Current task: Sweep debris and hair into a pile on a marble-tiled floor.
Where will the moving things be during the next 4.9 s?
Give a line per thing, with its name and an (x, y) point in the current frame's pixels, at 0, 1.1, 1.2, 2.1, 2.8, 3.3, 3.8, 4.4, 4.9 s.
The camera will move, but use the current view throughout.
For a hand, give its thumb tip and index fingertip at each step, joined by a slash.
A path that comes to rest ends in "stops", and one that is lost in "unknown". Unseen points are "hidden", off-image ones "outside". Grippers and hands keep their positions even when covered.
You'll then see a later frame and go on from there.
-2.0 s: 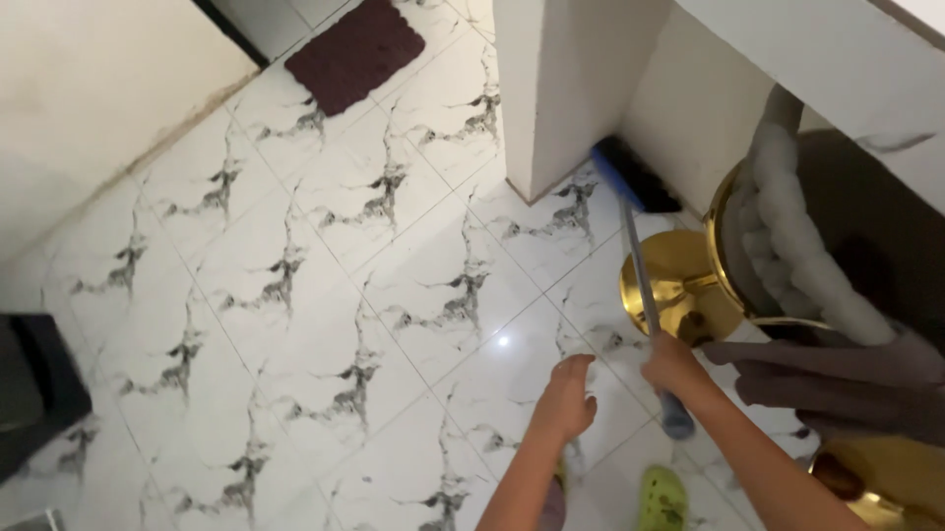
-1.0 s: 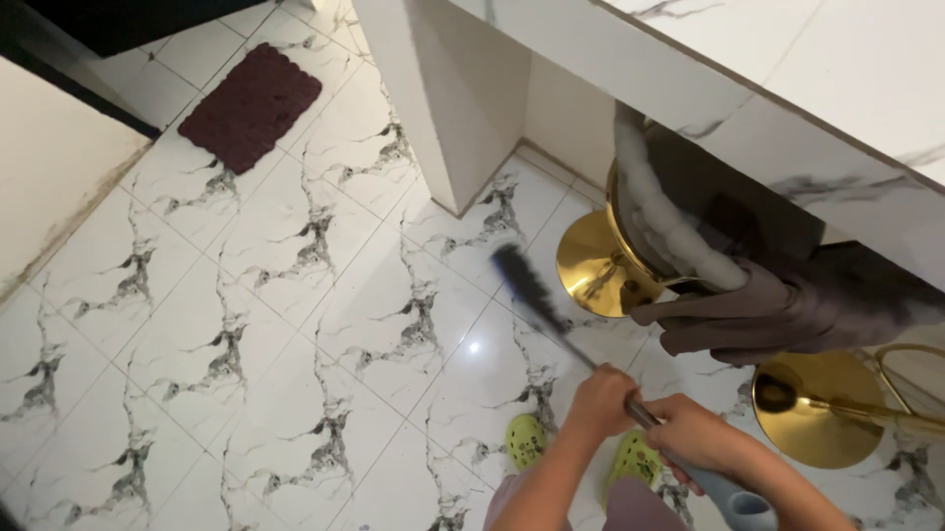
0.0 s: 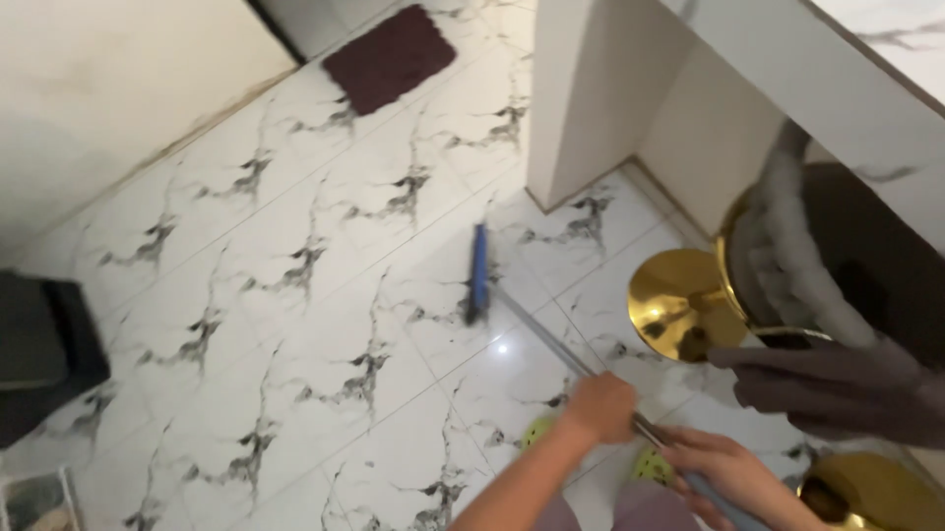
blue broom with grey handle: (554, 345) outside outside outside outside outside outside (533, 478) outside
left hand: (630, 429)/(615, 418) outside outside outside outside outside outside (614, 445)/(595, 443) (664, 476)/(651, 482)
right hand: (664, 448)/(654, 437) outside outside outside outside outside outside (623, 434)/(613, 427) (686, 507)/(676, 500)

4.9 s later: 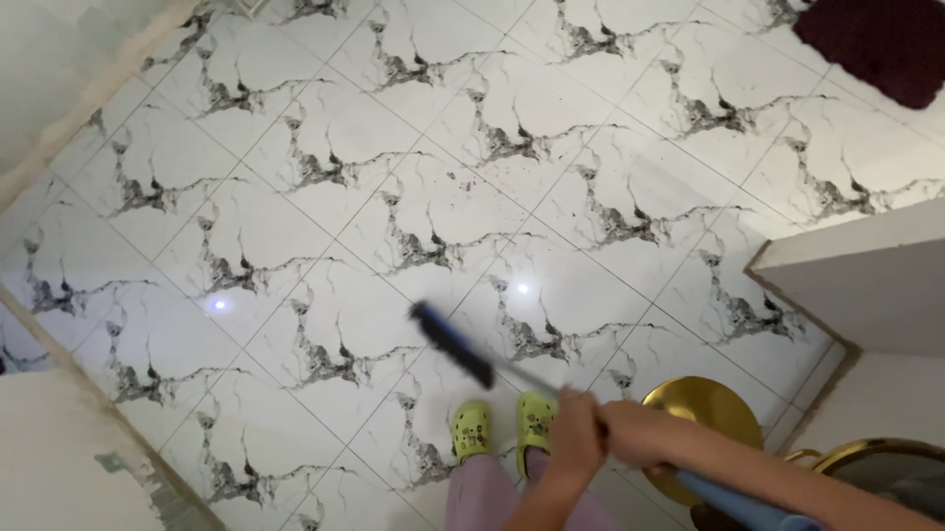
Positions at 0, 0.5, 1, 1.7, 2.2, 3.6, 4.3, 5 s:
blue broom with grey handle: (532, 379) (568, 305) (243, 377) (232, 268) (299, 160) (193, 112) (58, 152) (271, 121)
left hand: (604, 422)/(596, 411) (632, 367)/(628, 350) (336, 381)/(336, 379) (304, 300)/(295, 279) (331, 218)/(327, 203) (231, 156)/(231, 141) (115, 194)/(112, 184) (289, 182)/(290, 179)
right hand: (609, 440)/(601, 433) (646, 390)/(633, 370) (335, 410)/(344, 402) (290, 285)/(294, 295) (345, 217)/(349, 226) (216, 150)/(224, 155) (90, 198)/(112, 202) (269, 185)/(276, 197)

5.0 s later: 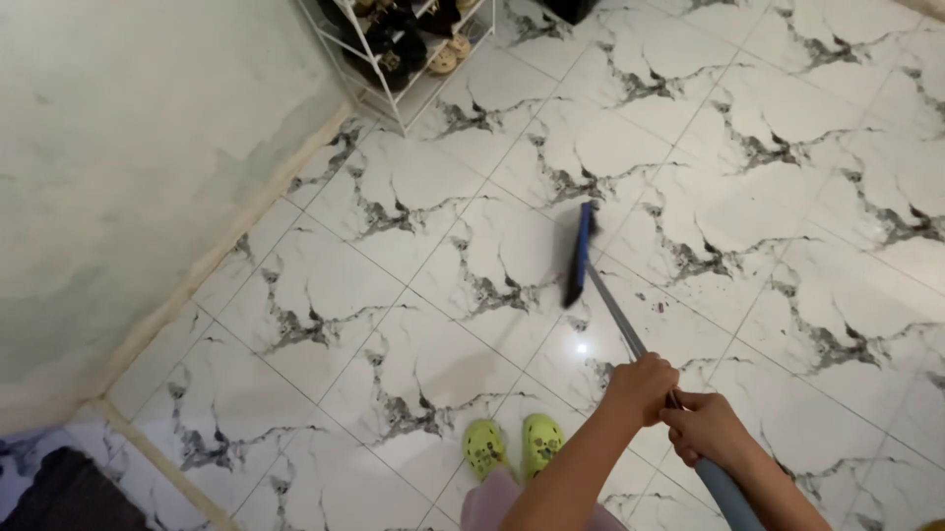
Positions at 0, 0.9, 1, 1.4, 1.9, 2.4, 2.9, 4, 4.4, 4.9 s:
blue broom with grey handle: (620, 320) (140, 428) (154, 394) (305, 232) (300, 180) (328, 183) (375, 196) (265, 318) (432, 252) (339, 276)
left hand: (666, 398)/(661, 392) (228, 429)/(204, 413) (242, 401)/(215, 384) (371, 268)/(366, 262) (347, 229)/(349, 208) (352, 244)/(362, 233) (410, 254)/(412, 249) (325, 355)/(314, 341) (461, 320)/(458, 315) (390, 334)/(388, 315)
right hand: (666, 412)/(662, 420) (200, 439)/(206, 438) (210, 408)/(215, 406) (352, 268)/(354, 269) (344, 225)/(340, 230) (356, 246)/(354, 247) (407, 251)/(405, 257) (304, 358)/(310, 353) (443, 332)/(450, 339) (378, 335)/(385, 338)

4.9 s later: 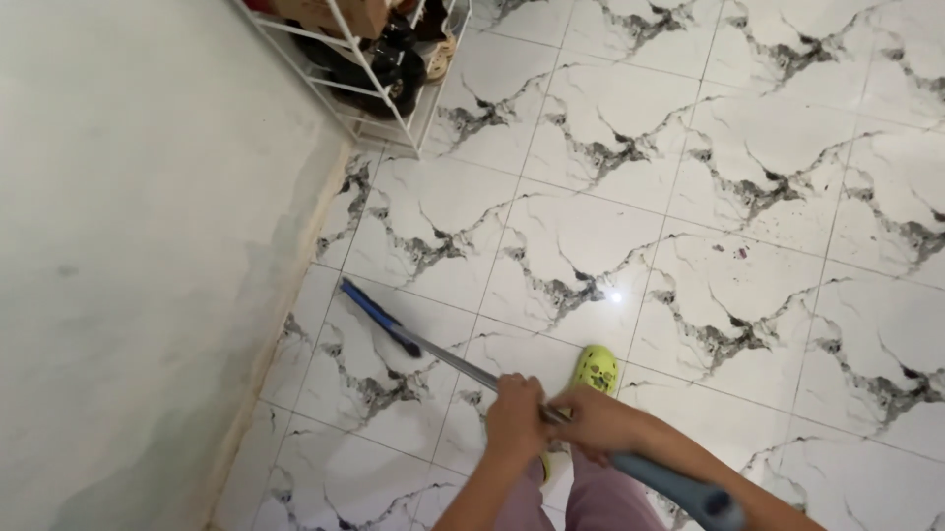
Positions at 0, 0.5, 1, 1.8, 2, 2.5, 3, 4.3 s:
blue broom with grey handle: (472, 372) (693, 235) (728, 258) (669, 174) (537, 174) (633, 117) (533, 111) outside
left hand: (550, 416)/(542, 397) (749, 289)/(747, 286) (816, 328)/(818, 308) (721, 255)/(725, 243) (607, 239)/(613, 226) (661, 199)/(663, 187) (571, 186)/(572, 176) (685, 19)/(691, 4)
right hand: (558, 433)/(554, 427) (754, 299)/(751, 314) (859, 334)/(827, 330) (738, 268)/(725, 270) (608, 246)/(596, 243) (654, 193)/(654, 205) (575, 168)/(569, 173) outside/(679, 5)

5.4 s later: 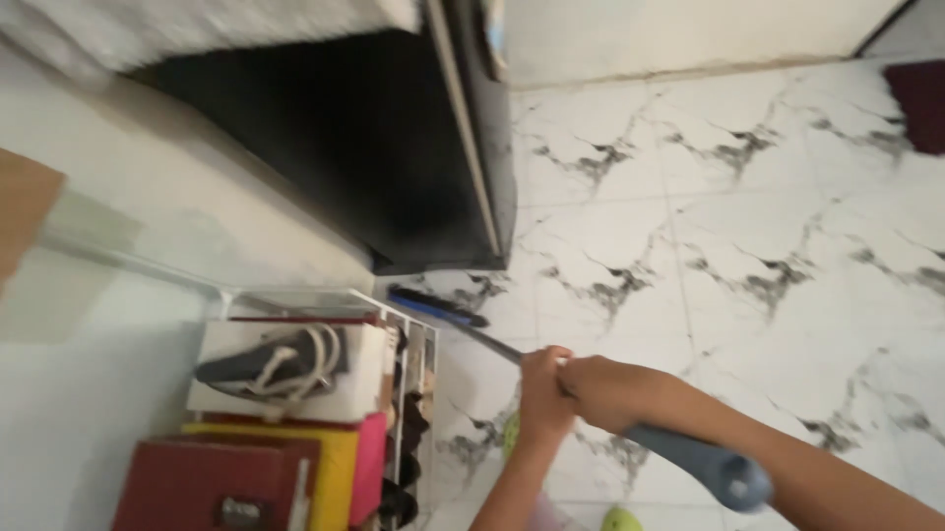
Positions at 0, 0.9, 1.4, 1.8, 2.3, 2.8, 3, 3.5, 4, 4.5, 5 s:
blue broom with grey handle: (499, 348) (593, 328) (597, 361) (784, 368) (784, 398) (823, 471) outside (788, 491) outside outside outside
left hand: (581, 390)/(569, 361) (653, 410)/(649, 398) (672, 441)/(654, 426) (811, 463)/(808, 453) (783, 486)/(798, 473) outside outside (716, 498)/(731, 517) outside outside outside
right hand: (577, 407)/(576, 405) (645, 416)/(644, 417) (671, 434)/(658, 429) (822, 460)/(813, 471) (783, 471)/(781, 473) outside outside (705, 488)/(691, 479) outside outside outside

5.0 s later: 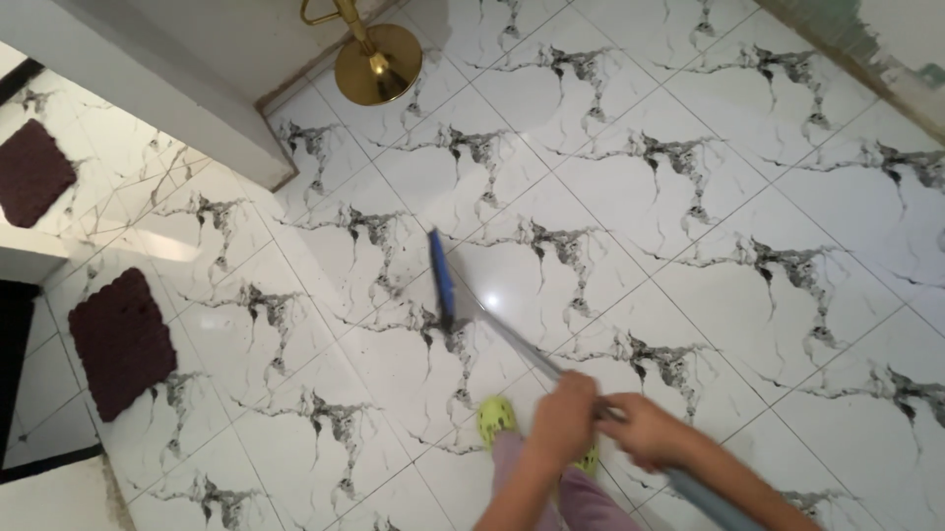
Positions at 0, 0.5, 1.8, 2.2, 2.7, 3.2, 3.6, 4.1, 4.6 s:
blue broom with grey handle: (532, 354) (642, 266) (421, 251) (494, 105) (471, 81) (361, 80) (305, 38) (332, 104) (321, 124)
left hand: (596, 411)/(591, 396) (654, 315)/(665, 306) (467, 280)/(469, 274) (552, 134)/(548, 123) (497, 110)/(494, 99) (409, 86)/(408, 78) (322, 72)/(304, 50) (320, 160)/(310, 147) (379, 119)/(360, 105)
right hand: (600, 426)/(592, 416) (645, 325)/(658, 337) (471, 289)/(474, 294) (560, 151)/(557, 157) (485, 111)/(486, 106) (407, 81)/(416, 89) (343, 53)/(344, 51) (369, 119)/(370, 119) (383, 103)/(383, 103)

